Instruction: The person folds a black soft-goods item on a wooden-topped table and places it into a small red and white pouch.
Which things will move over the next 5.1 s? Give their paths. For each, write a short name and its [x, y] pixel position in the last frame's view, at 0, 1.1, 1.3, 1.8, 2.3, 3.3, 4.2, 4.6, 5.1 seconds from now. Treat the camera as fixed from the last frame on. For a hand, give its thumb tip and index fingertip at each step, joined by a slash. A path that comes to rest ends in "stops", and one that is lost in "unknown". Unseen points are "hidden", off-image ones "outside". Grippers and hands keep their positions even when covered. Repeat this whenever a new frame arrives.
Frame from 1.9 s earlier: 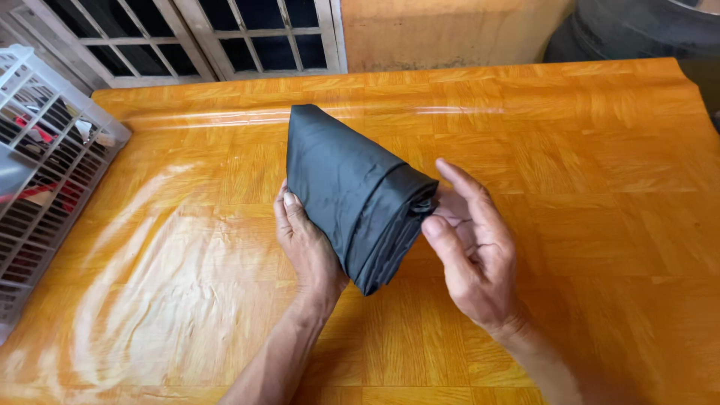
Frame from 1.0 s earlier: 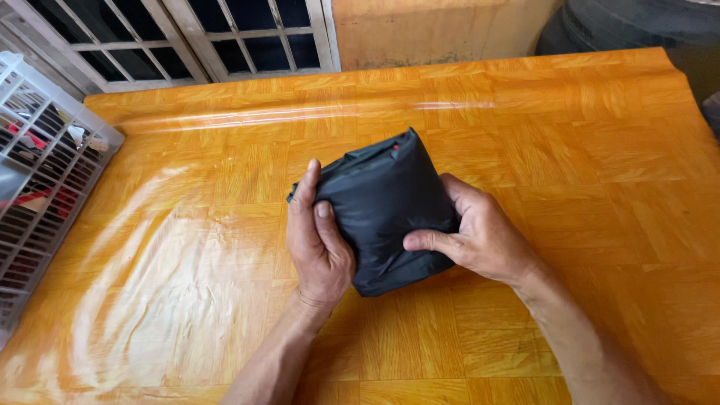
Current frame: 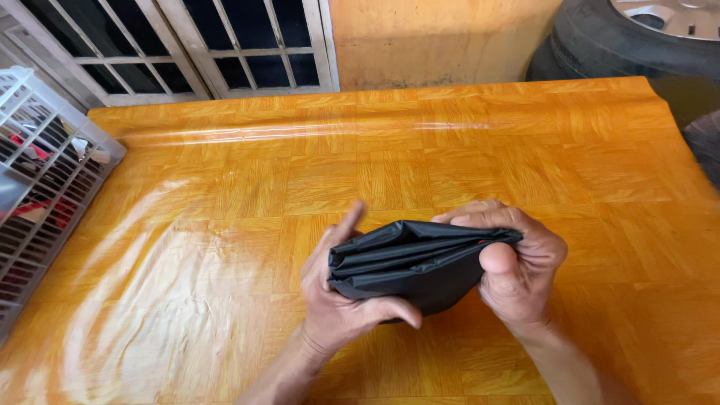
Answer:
folded black fabric bundle: [419, 270] [434, 280] [439, 281] [430, 277] [414, 292] [409, 301] [411, 298] [430, 288] [390, 248]
left hand: [419, 324]/[364, 221] [429, 304]/[388, 268] [434, 312]/[392, 270] [428, 310]/[390, 265] [412, 299]/[392, 258] [416, 311]/[402, 266] [416, 311]/[395, 272] [393, 268]/[369, 283] [341, 214]/[303, 177]
right hand: [492, 262]/[461, 229] [467, 273]/[538, 240] [496, 279]/[558, 224] [438, 317]/[466, 238] [406, 297]/[433, 244] [382, 315]/[330, 244] [378, 327]/[357, 226] [330, 235]/[360, 239] [359, 242]/[368, 197]

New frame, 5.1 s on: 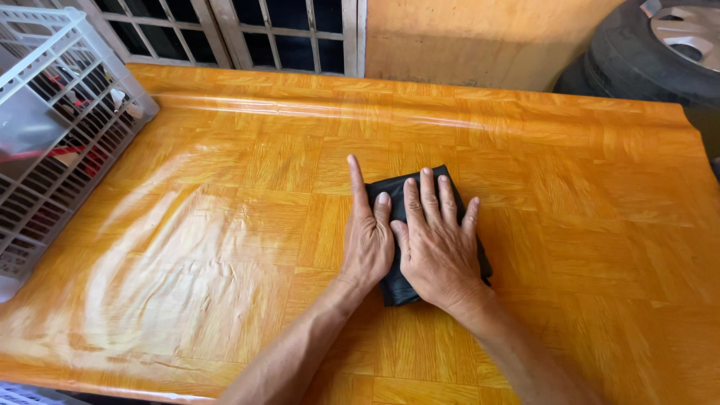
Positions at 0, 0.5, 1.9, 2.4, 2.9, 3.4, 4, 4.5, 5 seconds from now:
folded black fabric bundle: [425, 234] [430, 213] [451, 254] [443, 255] [451, 218] [431, 229] [428, 227] [429, 216] [439, 222]
left hand: [383, 193]/[349, 153] [393, 191]/[384, 162] [482, 148]/[455, 169] [469, 115]/[444, 148] [467, 232]/[422, 183] [454, 201]/[445, 173] [461, 240]/[442, 185] [433, 205]/[378, 134] [444, 240]/[396, 160]
right hand: [395, 224]/[408, 182] [389, 285]/[402, 213] [491, 177]/[471, 199] [439, 196]/[449, 191] [483, 186]/[493, 187] [450, 175]/[457, 205] [442, 177]/[457, 200] [459, 179]/[468, 174] [475, 194]/[482, 186]

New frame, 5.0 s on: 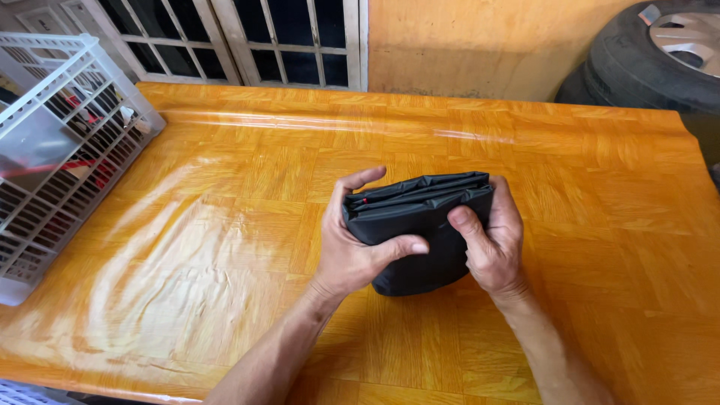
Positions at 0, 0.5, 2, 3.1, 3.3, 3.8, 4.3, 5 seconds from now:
folded black fabric bundle: [419, 231] [418, 234] [430, 262] [428, 275] [446, 293] [446, 284] [444, 206] [454, 223]
left hand: [420, 248]/[376, 171] [400, 222]/[388, 181] [470, 288]/[436, 208] [403, 184]/[401, 211] [445, 275]/[426, 231] [428, 271]/[416, 252] [429, 190]/[415, 201] [446, 234]/[441, 207]
right hand: [455, 203]/[462, 196] [458, 206]/[466, 198] [442, 184]/[446, 215] [424, 246]/[444, 230] [434, 270]/[462, 250] [428, 259]/[465, 202] [527, 164]/[558, 137] [509, 165]/[489, 191]

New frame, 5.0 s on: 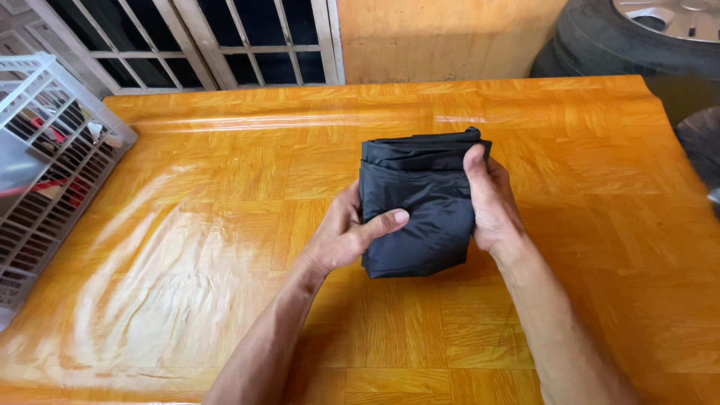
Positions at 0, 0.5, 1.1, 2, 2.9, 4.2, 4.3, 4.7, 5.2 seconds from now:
folded black fabric bundle: [420, 204] [399, 146] [397, 155] [384, 137] [397, 221] [369, 278] [366, 279] [364, 276] [328, 271]
left hand: [410, 215]/[405, 189] [399, 197]/[373, 155] [434, 225]/[407, 174] [369, 176]/[360, 177] [392, 183]/[358, 168] [369, 202]/[367, 211] [364, 202]/[353, 216] [347, 210]/[339, 225] [281, 219]/[287, 232]
right hand: [466, 142]/[452, 169] [388, 187]/[418, 167] [434, 158]/[421, 160] [397, 199]/[510, 123] [405, 181]/[413, 160] [375, 207]/[385, 211] [374, 202]/[376, 202] [352, 201]/[351, 199] [308, 193]/[328, 214]

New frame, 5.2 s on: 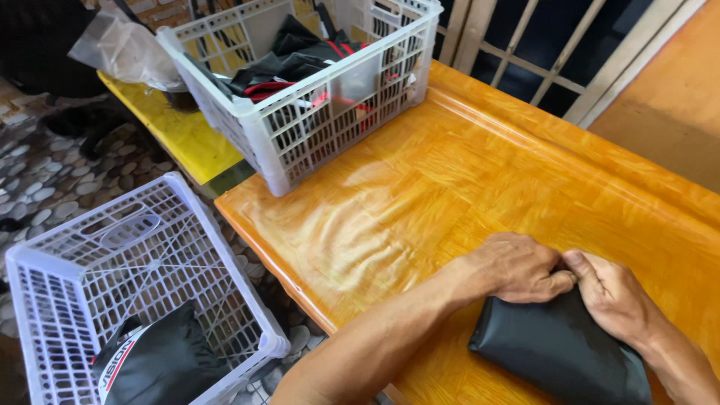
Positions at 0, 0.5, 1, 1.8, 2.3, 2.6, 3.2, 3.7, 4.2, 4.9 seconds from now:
folded black fabric bundle: [554, 343] [538, 326] [566, 348] [575, 355] [570, 346] [575, 348] outside outside outside outside
black pouch with red zipper and white stripe: [273, 79] [273, 79] [273, 79] [292, 65] [266, 65] [322, 26] [612, 275] outside [618, 370] outside
left hand: [572, 276]/[538, 278] [546, 257]/[525, 271] [492, 142]/[477, 135] [271, 56]/[264, 59] outside outside [708, 78]/[711, 104] [627, 268]/[617, 286] outside/[658, 395] [687, 375]/[719, 386]
right hand: [572, 253]/[569, 283] [535, 283]/[528, 266] [573, 309]/[568, 315] [584, 312]/[574, 311] [582, 307]/[576, 313] [585, 308]/[578, 312] [677, 358]/[692, 402] outside outside outside

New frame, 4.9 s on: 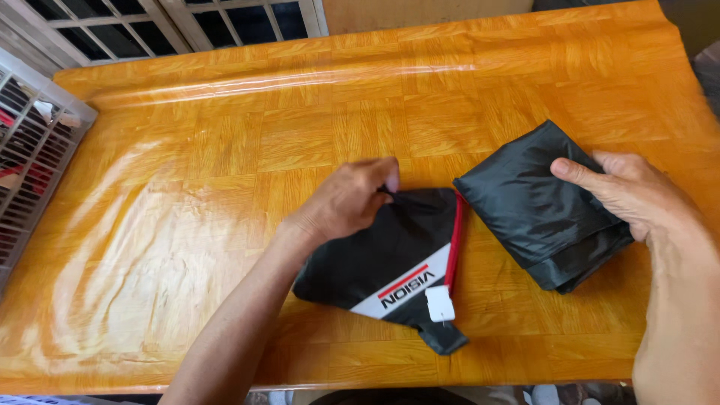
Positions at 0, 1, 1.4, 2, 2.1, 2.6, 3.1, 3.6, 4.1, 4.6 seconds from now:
folded black fabric bundle: [546, 207] [469, 244] [501, 257] [482, 252] [484, 251] [503, 246] [524, 237] [526, 236] [483, 216] [481, 223]
black pouch with red zipper and white stripe: [385, 254] [342, 231] [342, 231] [360, 239] [352, 239] [348, 240] [354, 239] [331, 227] [317, 181] [313, 191]
left hand: [381, 196]/[390, 191] [461, 238]/[420, 217] [430, 189]/[425, 153] [368, 185]/[360, 174] [349, 181]/[341, 171] [417, 193]/[404, 182] [414, 199]/[405, 191] [382, 174]/[398, 184] [379, 173]/[397, 161] [380, 183]/[396, 170]
right hand: [555, 163]/[547, 166] [457, 268]/[474, 188] [458, 245]/[478, 171] [444, 237]/[461, 212] [441, 234]/[466, 210] [465, 227]/[503, 204] [498, 198]/[496, 184] [514, 198]/[498, 157] [444, 191]/[451, 152] [435, 206]/[472, 166]

